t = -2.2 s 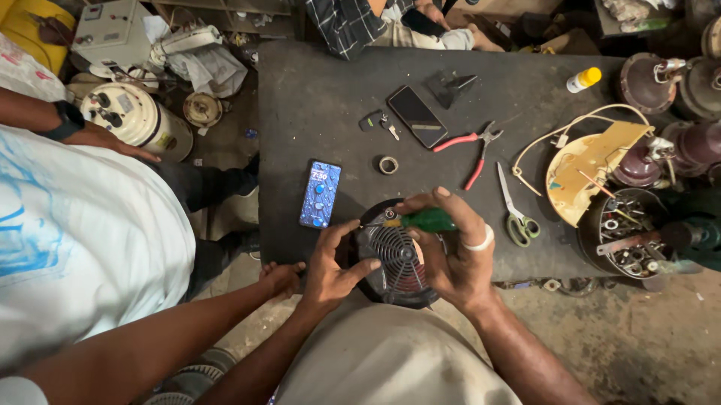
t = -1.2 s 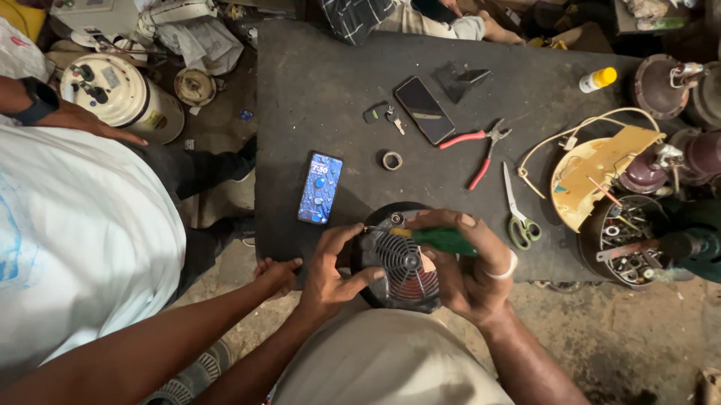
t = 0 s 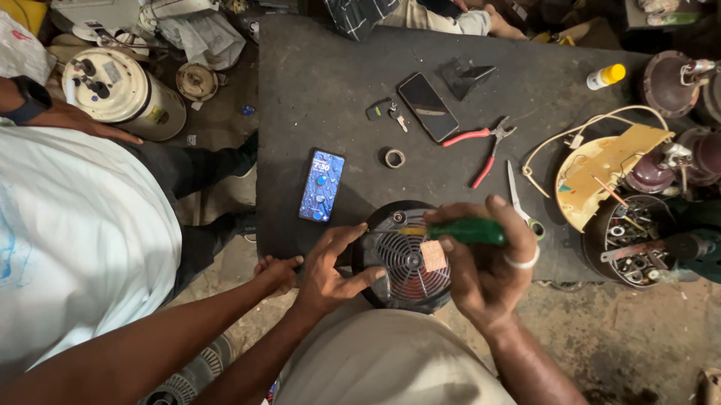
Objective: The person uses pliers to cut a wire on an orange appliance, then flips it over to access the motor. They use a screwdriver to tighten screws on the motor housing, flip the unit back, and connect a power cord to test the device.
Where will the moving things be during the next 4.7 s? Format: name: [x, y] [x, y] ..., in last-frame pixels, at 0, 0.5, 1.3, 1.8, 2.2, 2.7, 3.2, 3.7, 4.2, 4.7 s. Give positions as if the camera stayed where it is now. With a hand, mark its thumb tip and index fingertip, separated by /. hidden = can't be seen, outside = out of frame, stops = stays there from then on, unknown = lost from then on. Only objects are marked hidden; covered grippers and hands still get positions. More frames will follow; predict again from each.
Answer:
orange mixer grinder base with black vented bottom: [408, 258] [404, 258] [400, 259] [397, 258] [399, 258] [400, 259] [395, 256] [391, 269] [394, 263] [398, 255]
green-handled screwdriver: [439, 231] [422, 232] [399, 239] [401, 247] [400, 251] [413, 256] [410, 243] [413, 245] stops
left hand: [380, 273]/[363, 226] [379, 275]/[362, 227] [382, 276]/[358, 226] [390, 263]/[356, 219] [392, 257]/[355, 218] [387, 253]/[351, 217] [382, 252]/[346, 217] [373, 254]/[340, 220] [375, 253]/[341, 221] [382, 251]/[346, 216]
right hand: [448, 239]/[495, 201] [427, 248]/[463, 215] [399, 248]/[423, 223] [389, 232]/[400, 197] [382, 235]/[382, 195] [379, 231]/[374, 198] [371, 227]/[357, 189] [355, 237]/[343, 203] [370, 239]/[357, 197] [374, 231]/[361, 197]

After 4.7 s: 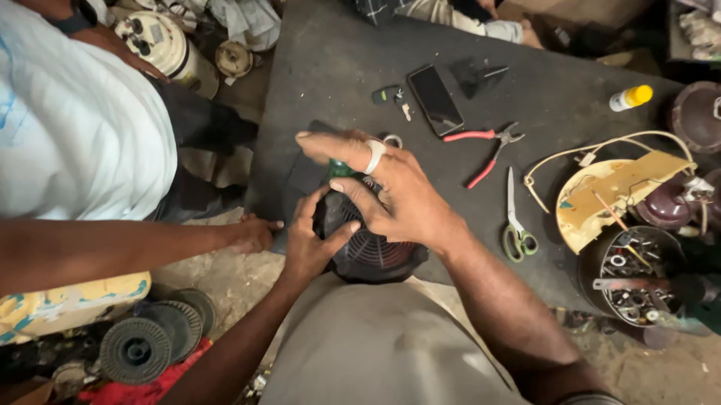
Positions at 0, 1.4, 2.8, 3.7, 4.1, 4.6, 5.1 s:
orange mixer grinder base with black vented bottom: [372, 234] [370, 237] [368, 232] [382, 189] stops
green-handled screwdriver: [339, 170] [335, 172] [514, 194] stops
white power cord: hidden hidden hidden [319, 251] [313, 256] [324, 269] [357, 288]
left hand: [357, 226]/[328, 186] [356, 225]/[329, 188] [338, 224]/[345, 216] [331, 246]/[344, 263] [302, 307]/[301, 304] [284, 325]/[287, 311] [270, 336]/[284, 316]
right hand: [329, 180]/[314, 135] [333, 179]/[320, 138] [382, 267]/[380, 241] [379, 140]/[402, 137] [397, 173]/[423, 138] [288, 329]/[288, 309] [260, 352]/[255, 362]

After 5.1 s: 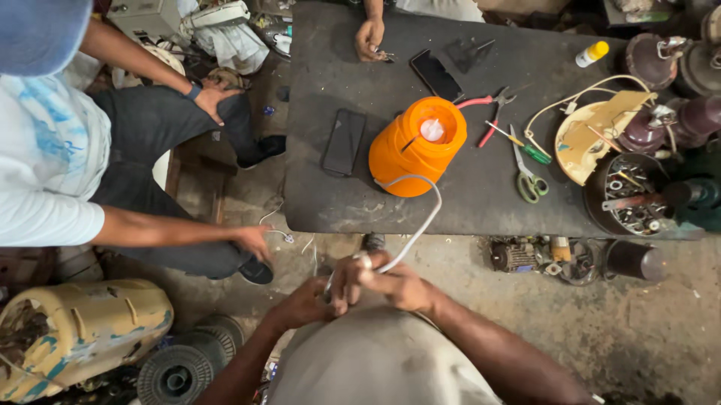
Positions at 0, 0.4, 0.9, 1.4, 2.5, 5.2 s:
orange mixer grinder base with black vented bottom: [417, 146] [417, 146] [417, 146] [419, 145] [422, 178] [406, 171]
white power cord: [424, 227] [395, 288] [289, 220] [391, 218] stops
left hand: [339, 304]/[345, 286] [260, 174]/[257, 188] [316, 265]/[325, 253] [397, 189]/[368, 145] [413, 216]/[401, 145] [380, 216]/[331, 169]
right hand: [365, 284]/[357, 301] [514, 238]/[492, 271] [433, 280]/[441, 270] [451, 188]/[449, 178] [444, 200]/[434, 212] [433, 205]/[423, 204]

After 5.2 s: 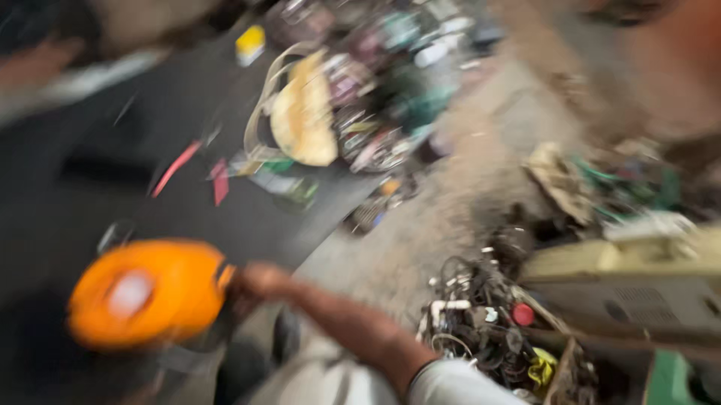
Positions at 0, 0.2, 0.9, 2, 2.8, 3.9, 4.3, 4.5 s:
orange mixer grinder base with black vented bottom: [152, 292] [168, 281] [177, 279] [166, 267] [86, 279] [78, 291] [79, 298] [123, 292]
left hand: [185, 340]/[76, 352] [170, 367]/outside [173, 365]/outside [187, 282]/[69, 285] [15, 288]/outside outside outside [2, 304]/[49, 264]
right hand: [219, 291]/[212, 295] [234, 269]/[233, 282] [240, 276]/[243, 267] [232, 266]/[237, 273] [167, 303]/[185, 309] [160, 344]/[136, 278] [153, 304]/[169, 269] [187, 329]/[209, 283]

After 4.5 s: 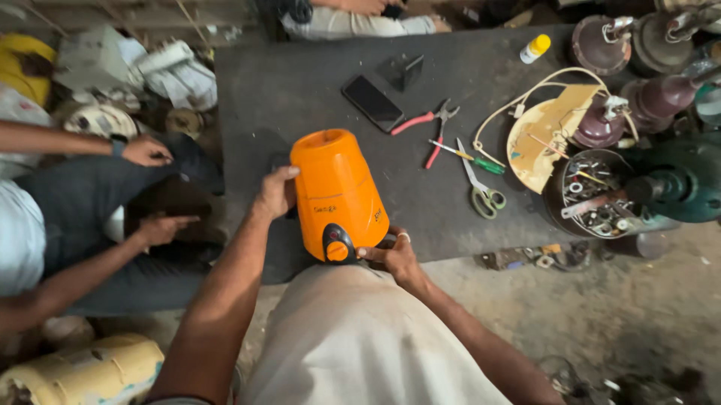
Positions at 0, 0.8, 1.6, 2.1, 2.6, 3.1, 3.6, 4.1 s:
orange mixer grinder base with black vented bottom: [337, 196] [324, 191] [317, 201] [323, 201] [323, 201] [321, 201] [323, 202] [327, 198]
left hand: [300, 164]/[322, 152] [290, 181]/[293, 172] [277, 212]/[279, 197] [286, 210]/[281, 194] [285, 213]/[279, 197] [286, 213]/[280, 197] [289, 217]/[278, 199] [296, 211]/[279, 196]
right hand: [358, 249]/[382, 227] [346, 251]/[371, 221] [354, 243]/[369, 222] [362, 237]/[374, 226] [364, 234]/[374, 223] [364, 231]/[373, 221] [365, 226]/[371, 215] [366, 274]/[347, 254]

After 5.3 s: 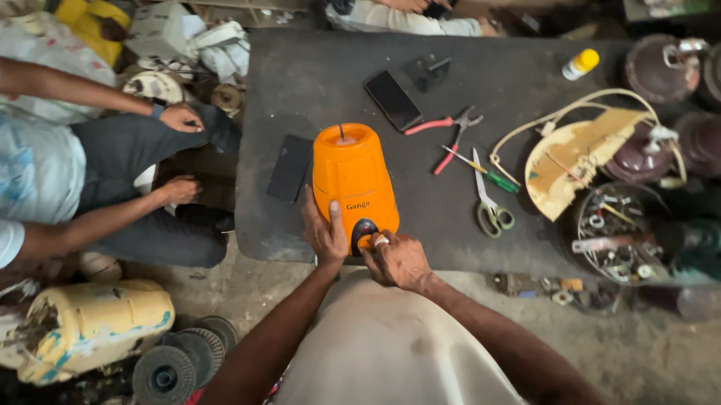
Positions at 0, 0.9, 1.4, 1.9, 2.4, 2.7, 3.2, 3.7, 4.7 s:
orange mixer grinder base with black vented bottom: [354, 189] [351, 220] [358, 212] stops
left hand: [335, 204]/[307, 187] [341, 267]/[335, 201] [347, 254]/[337, 187] [397, 317]/[422, 287] [380, 391]/[440, 359] [386, 372]/[449, 322] [330, 277]/[330, 244] [342, 241]/[328, 186] [342, 240]/[328, 188]
right hand: [365, 251]/[375, 244] [371, 279]/[401, 214] [388, 247]/[403, 203] [422, 265]/[422, 265] [445, 274]/[438, 274] [446, 272]/[448, 269] [398, 269]/[391, 273] [385, 252]/[372, 263] [381, 258]/[378, 261]

